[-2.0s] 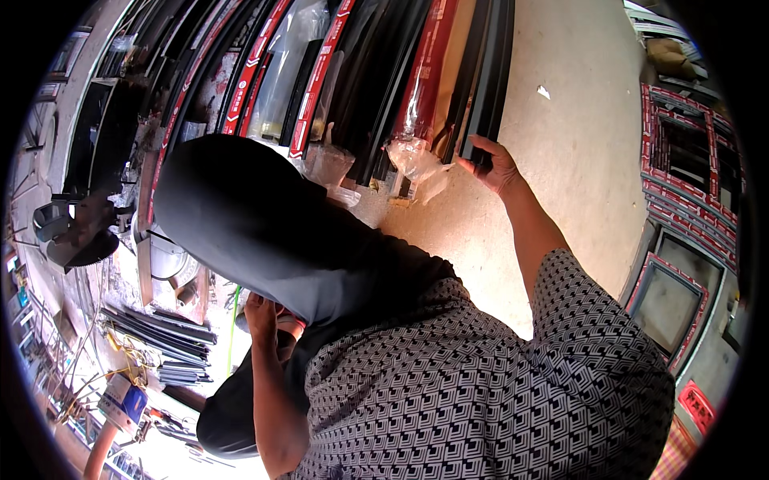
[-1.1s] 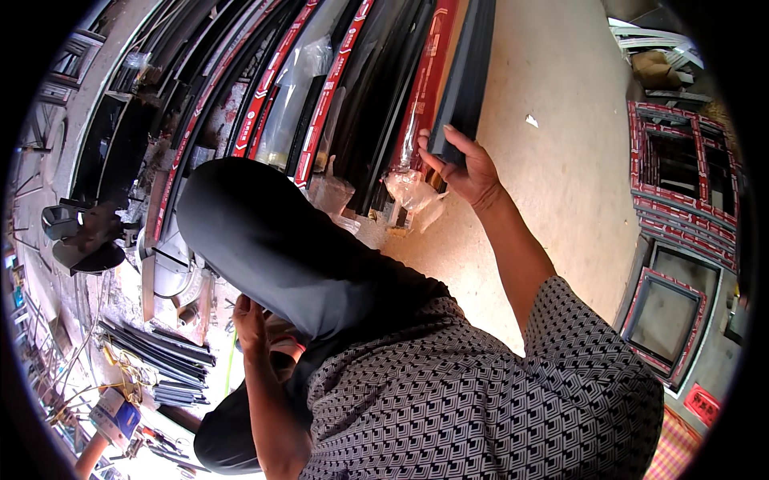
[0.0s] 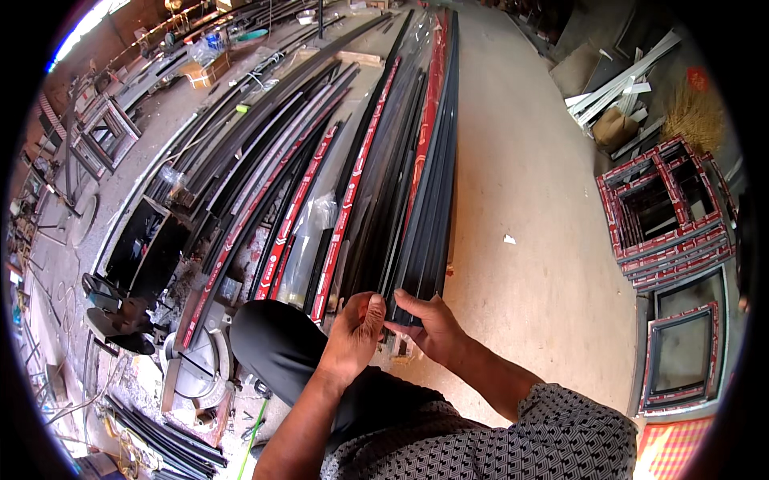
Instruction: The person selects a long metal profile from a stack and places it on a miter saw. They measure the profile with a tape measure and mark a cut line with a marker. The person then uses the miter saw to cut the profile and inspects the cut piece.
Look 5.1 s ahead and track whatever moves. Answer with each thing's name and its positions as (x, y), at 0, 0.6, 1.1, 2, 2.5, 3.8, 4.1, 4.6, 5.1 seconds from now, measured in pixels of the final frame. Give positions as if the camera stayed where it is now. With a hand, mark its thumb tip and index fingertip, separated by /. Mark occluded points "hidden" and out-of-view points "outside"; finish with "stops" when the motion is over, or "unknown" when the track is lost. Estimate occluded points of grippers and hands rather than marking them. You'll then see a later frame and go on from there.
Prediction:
long dark metal profile with red label film: (435, 180) (422, 182) (407, 229) (395, 261) (393, 262) (396, 240) (395, 249) (398, 243) (394, 234)
left hand: (382, 299)/(383, 300) (346, 295)/(372, 304) (374, 302)/(384, 309) (368, 305)/(373, 315) (372, 308)/(370, 323) (399, 314)/(379, 329) (396, 320)/(369, 331) (400, 317)/(375, 325) (387, 301)/(381, 309)
right hand: (402, 290)/(393, 290) (375, 327)/(356, 319) (379, 326)/(364, 317) (383, 335)/(371, 343) (371, 343)/(378, 346) (356, 341)/(386, 314) (356, 348)/(375, 332) (406, 282)/(378, 288) (387, 250)/(368, 259)

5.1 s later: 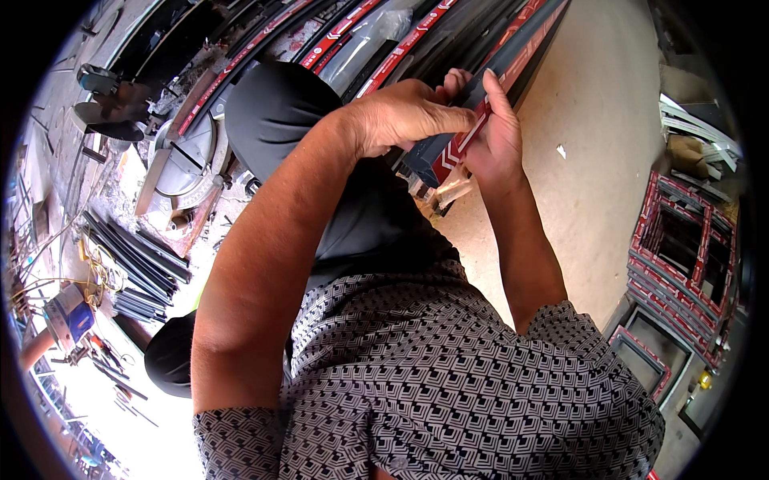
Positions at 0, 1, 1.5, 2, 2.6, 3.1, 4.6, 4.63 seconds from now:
long dark metal profile with red label film: (511, 60) (508, 47) (509, 46) (512, 45) (516, 42) (518, 46) stops
left hand: (477, 120)/(456, 132) (474, 105)/(477, 131) (469, 89)/(476, 137) (488, 122)/(465, 132) (468, 105)/(472, 121) (457, 128)/(458, 125) (481, 135)/(466, 148) (481, 134)/(467, 147)
right hand: (491, 73)/(463, 74) (481, 62)/(455, 69) (487, 64)/(464, 70) (483, 67)/(476, 65) (485, 66)/(477, 68) (493, 72)/(489, 69) (510, 72)/(484, 71) (508, 71)/(484, 70)

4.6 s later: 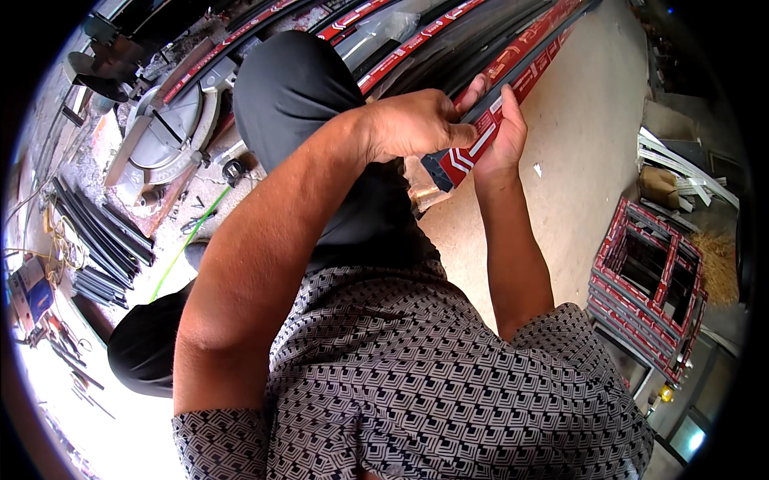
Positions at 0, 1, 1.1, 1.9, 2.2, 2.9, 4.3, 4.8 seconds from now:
long dark metal profile with red label film: (529, 70) (528, 58) (530, 56) outside outside outside outside outside
left hand: (482, 140)/(462, 150) (480, 115)/(468, 132) (477, 113)/(467, 132) (234, 101)/(246, 3) (184, 87)/(178, 60) (60, 279)/(55, 266) (73, 276)/(66, 272) (62, 301)/(57, 294)
right hand: (512, 86)/(488, 81) (490, 67)/(488, 79) (490, 65)/(487, 77) outside (228, 11)/(210, 23) outside outside outside

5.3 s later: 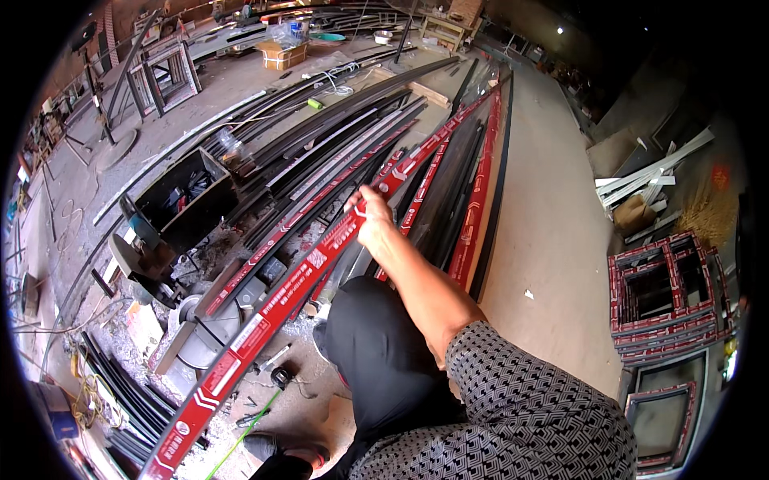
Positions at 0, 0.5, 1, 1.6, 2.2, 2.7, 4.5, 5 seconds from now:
long dark metal profile with red label film: (348, 228) (340, 240) (308, 223) (308, 243) (311, 256) (303, 266) (294, 274) (285, 269)
long dark metal profile with red label film: (322, 200) (322, 200) (322, 200) (322, 200) (322, 200) (322, 200) (296, 231) (298, 242)
left hand: (163, 478)/(157, 473) outside/(171, 478) (172, 478)/(170, 475) (160, 467)/(156, 464) (180, 479)/(173, 473) (183, 467)/(177, 461) (191, 426)/(189, 424) (193, 421)/(185, 417)
right hand: (360, 184)/(359, 191) (351, 203)/(353, 209) (329, 172)/(329, 183) (329, 195)/(330, 203) (323, 212)/(321, 219) (316, 223)/(313, 227) (288, 265)/(276, 256) (276, 257)/(290, 253)

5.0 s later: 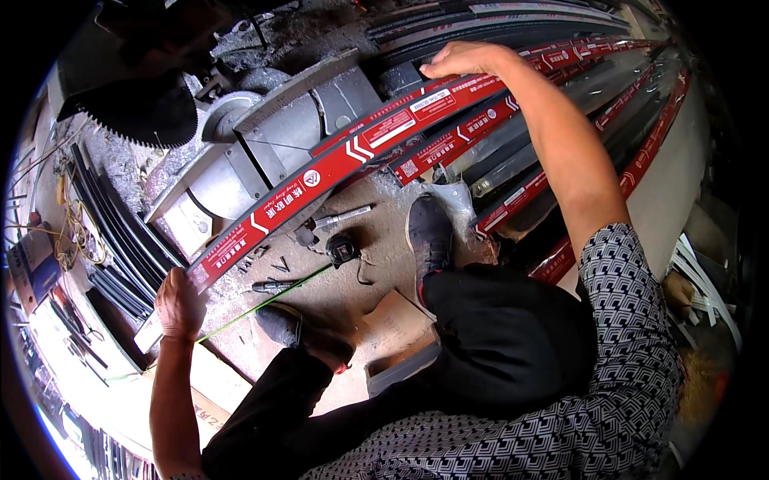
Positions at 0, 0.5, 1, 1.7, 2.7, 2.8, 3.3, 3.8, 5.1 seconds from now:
long dark metal profile with red label film: (433, 106) (420, 113) (410, 105) (398, 87) (414, 76) (402, 80) (417, 55) stops
long dark metal profile with red label film: (463, 74) (466, 118) stops
left hand: (195, 284)/(185, 281) (190, 284)/(185, 277) (244, 212)/(234, 212) (285, 176)/(252, 157) unknown
right hand: (419, 76)/(436, 78) (406, 70)/(438, 83) (389, 130)/(374, 102) (464, 72)/(448, 49) (438, 70)/(416, 56) (439, 69)/(418, 57) (457, 51)/(432, 36) (466, 50)/(442, 34) (435, 60)/(409, 42)

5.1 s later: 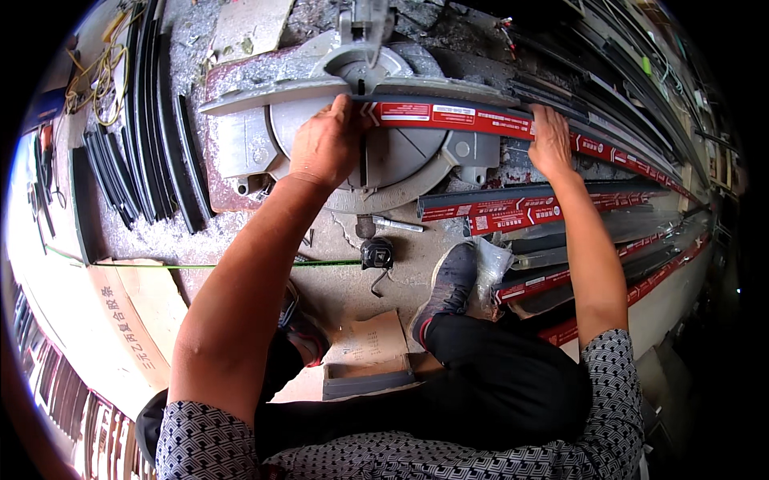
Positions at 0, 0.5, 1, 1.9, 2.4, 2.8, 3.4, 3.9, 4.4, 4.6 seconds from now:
left hand: (366, 119)/(347, 116) (359, 118)/(338, 119) (351, 115)/(337, 118) (358, 115)/(346, 114) (354, 116)/(347, 115) (353, 116)/(350, 115) stops
right hand: (541, 135)/(534, 109) (540, 136)/(531, 111) (506, 134)/(516, 85) (492, 132)/(508, 107) (486, 131)/(509, 102) (485, 131)/(513, 93) (472, 128)/(512, 79) (469, 129)/(503, 82) stops

